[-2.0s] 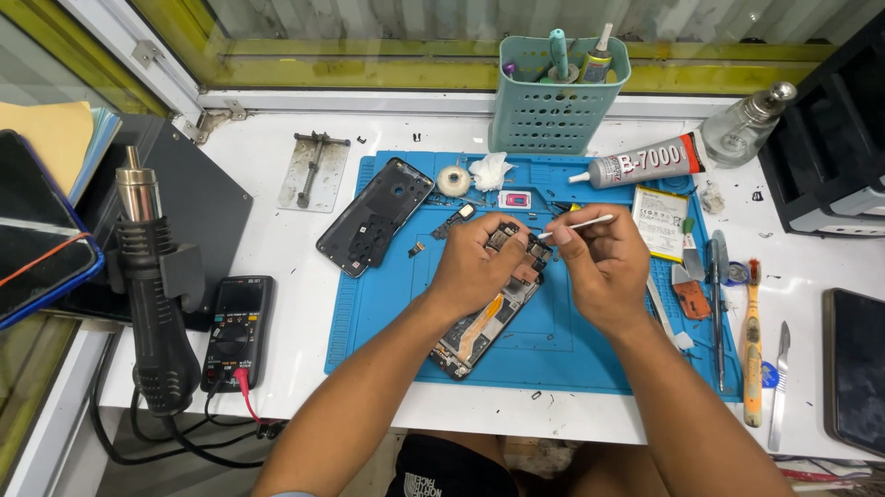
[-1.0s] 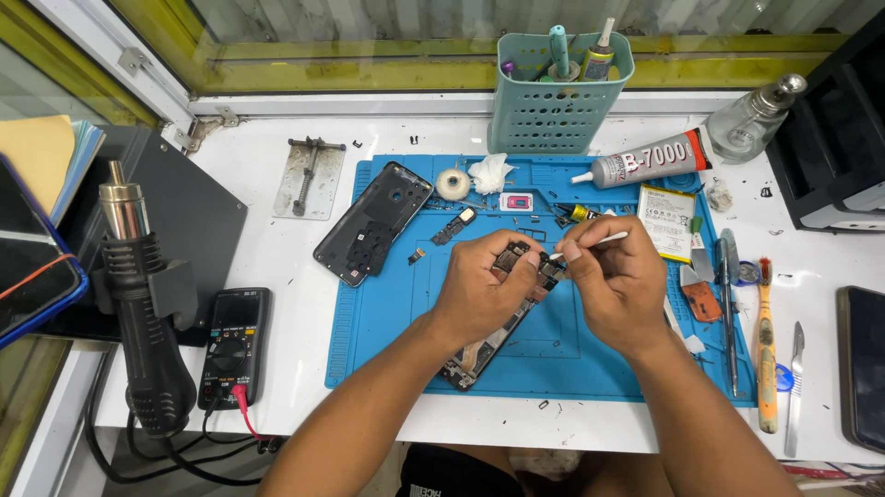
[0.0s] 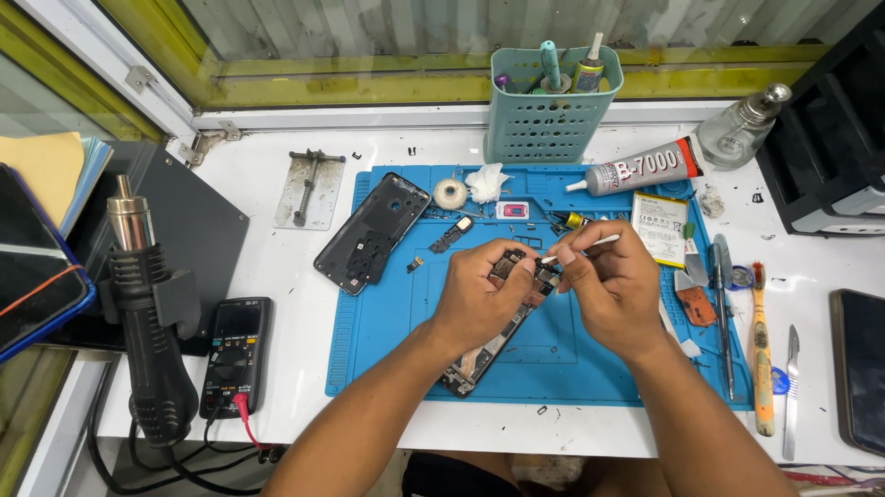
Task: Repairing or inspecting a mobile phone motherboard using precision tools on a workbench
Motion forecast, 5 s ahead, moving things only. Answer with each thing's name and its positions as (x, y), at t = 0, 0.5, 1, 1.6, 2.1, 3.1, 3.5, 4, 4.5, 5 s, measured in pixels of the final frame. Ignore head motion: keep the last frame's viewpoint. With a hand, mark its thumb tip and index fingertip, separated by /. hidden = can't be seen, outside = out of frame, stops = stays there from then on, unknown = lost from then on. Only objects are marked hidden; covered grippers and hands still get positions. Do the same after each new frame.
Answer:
right hand: (568, 248)/(573, 247) (569, 246)/(575, 243) (551, 254)/(556, 251) (562, 250)/(562, 249) (551, 254)/(553, 249) (553, 253)/(552, 256) (549, 257)/(547, 263) (558, 250)/(559, 253) stops

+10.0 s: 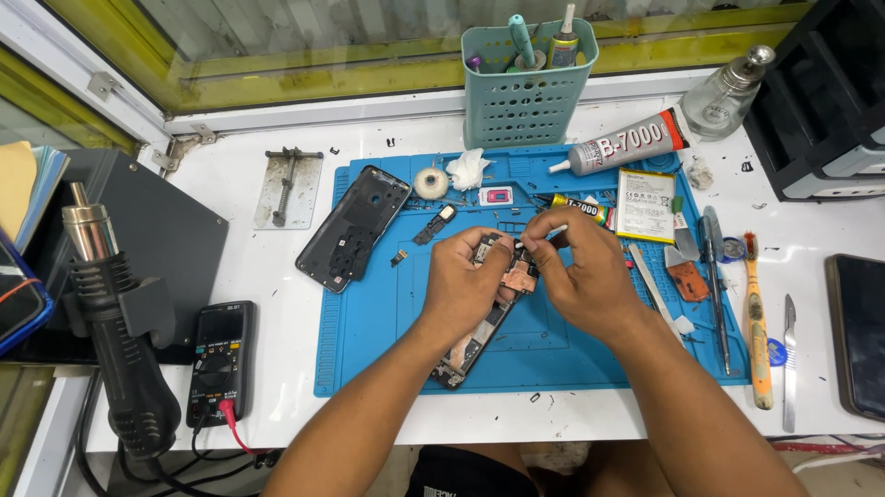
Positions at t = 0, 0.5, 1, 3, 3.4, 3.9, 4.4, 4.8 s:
white cotton swab: (545, 235) (549, 231) (545, 236) hidden hidden hidden hidden (649, 208)
left hand: (506, 242)/(518, 244) (503, 240)/(517, 243) (503, 241)/(516, 242) (521, 256)/(521, 259) (520, 248)/(520, 251) (520, 247)/(519, 246) (523, 253)/(523, 253) (527, 259)/(522, 258)

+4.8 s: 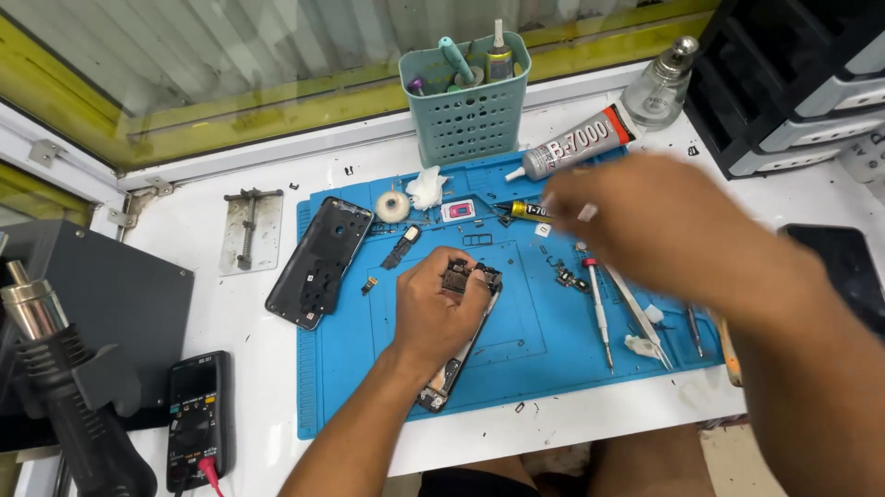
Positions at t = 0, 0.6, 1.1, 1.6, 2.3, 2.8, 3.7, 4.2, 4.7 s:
phone motherboard: (469, 279) (472, 288) (475, 288) (476, 289) (476, 288) (477, 291) (466, 280) (467, 267) (439, 259)
white cotton swab: (586, 213) (713, 24) (708, 31) (714, 29) (712, 35) (724, 27) (550, 154) (520, 190) (518, 210)
left hand: (481, 275)/(477, 275) (479, 282)/(476, 271) (482, 283)/(479, 274) (482, 285)/(481, 273) (482, 284)/(481, 273) (484, 284)/(481, 275) (474, 272)/(470, 272) (476, 262)/(466, 246) (448, 251)/(452, 248)
right hand: (597, 220)/(560, 215) (701, 31)/(695, 38) (697, 42)/(691, 47) (698, 42)/(694, 46) (699, 46)/(695, 49) (712, 30)/(708, 34) (540, 152)/(540, 151) (505, 197)/(507, 175) (510, 214)/(509, 199)

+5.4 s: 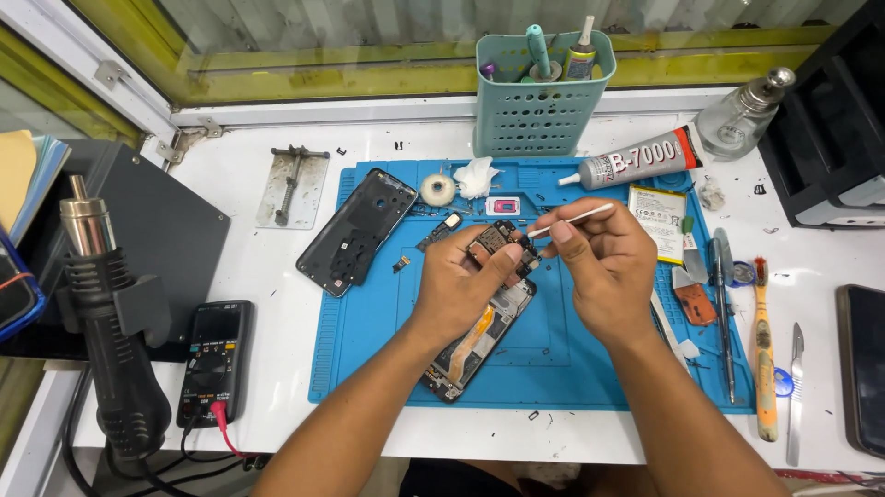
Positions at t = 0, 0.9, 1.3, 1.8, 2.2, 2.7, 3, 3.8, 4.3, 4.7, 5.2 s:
phone motherboard: (503, 253) (493, 255) (492, 254) (490, 253) (482, 252) (481, 250) (482, 251) (482, 251) (493, 257) (486, 252) (484, 251)
white cotton swab: (570, 221) (556, 230) (554, 234) (551, 234) (542, 250) (543, 251) (540, 251) (543, 252) (546, 249) (557, 245) (550, 246)
left hand: (521, 248)/(521, 249) (508, 250)/(511, 253) (507, 244)/(508, 257) (508, 243)/(506, 259) (495, 236)/(491, 241) (489, 237)/(477, 244) (494, 238)/(482, 243) (494, 239)/(486, 240) (506, 243)/(505, 242) (498, 239)/(496, 241) (498, 240)/(498, 240)
right hand: (561, 223)/(561, 216) (545, 235)/(545, 226) (542, 236)/(541, 231) (542, 236)/(542, 229) (529, 244)/(532, 242) (530, 246)/(531, 249) (527, 244)/(530, 247) (530, 245)/(532, 244) (535, 241)/(538, 243) (546, 243)/(549, 242) (541, 243)/(544, 240)

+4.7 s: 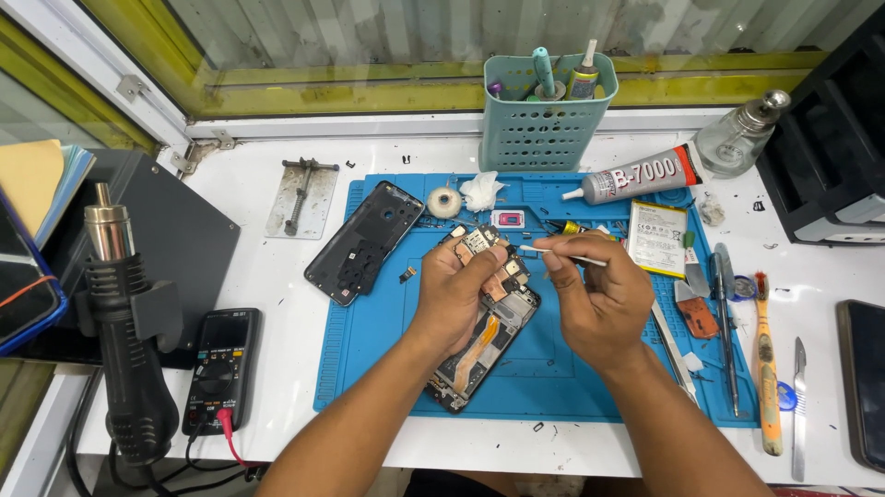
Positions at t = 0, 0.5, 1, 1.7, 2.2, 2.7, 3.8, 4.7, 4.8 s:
phone motherboard: (491, 262) (490, 262) (492, 262) (494, 260) (494, 262) (494, 263) (501, 269) (507, 272) (508, 273)
white cotton swab: (561, 255) (554, 256) (551, 260) (553, 256) (555, 256) (563, 251) (572, 245) (566, 237) (563, 239)
left hand: (503, 250)/(501, 252) (503, 251)/(502, 250) (505, 248)/(508, 247) (504, 243)/(510, 250) (503, 245)/(509, 248) (503, 245)/(508, 246) (515, 253)/(513, 267) (519, 255)/(506, 286) (520, 253)/(507, 284)
right hand: (550, 253)/(553, 252) (545, 254)/(549, 251) (541, 256)/(545, 253) (546, 253)/(547, 252) (544, 251)/(547, 246) (550, 249)/(552, 242) (561, 242)/(565, 235) (556, 244)/(570, 200) (555, 245)/(567, 203)

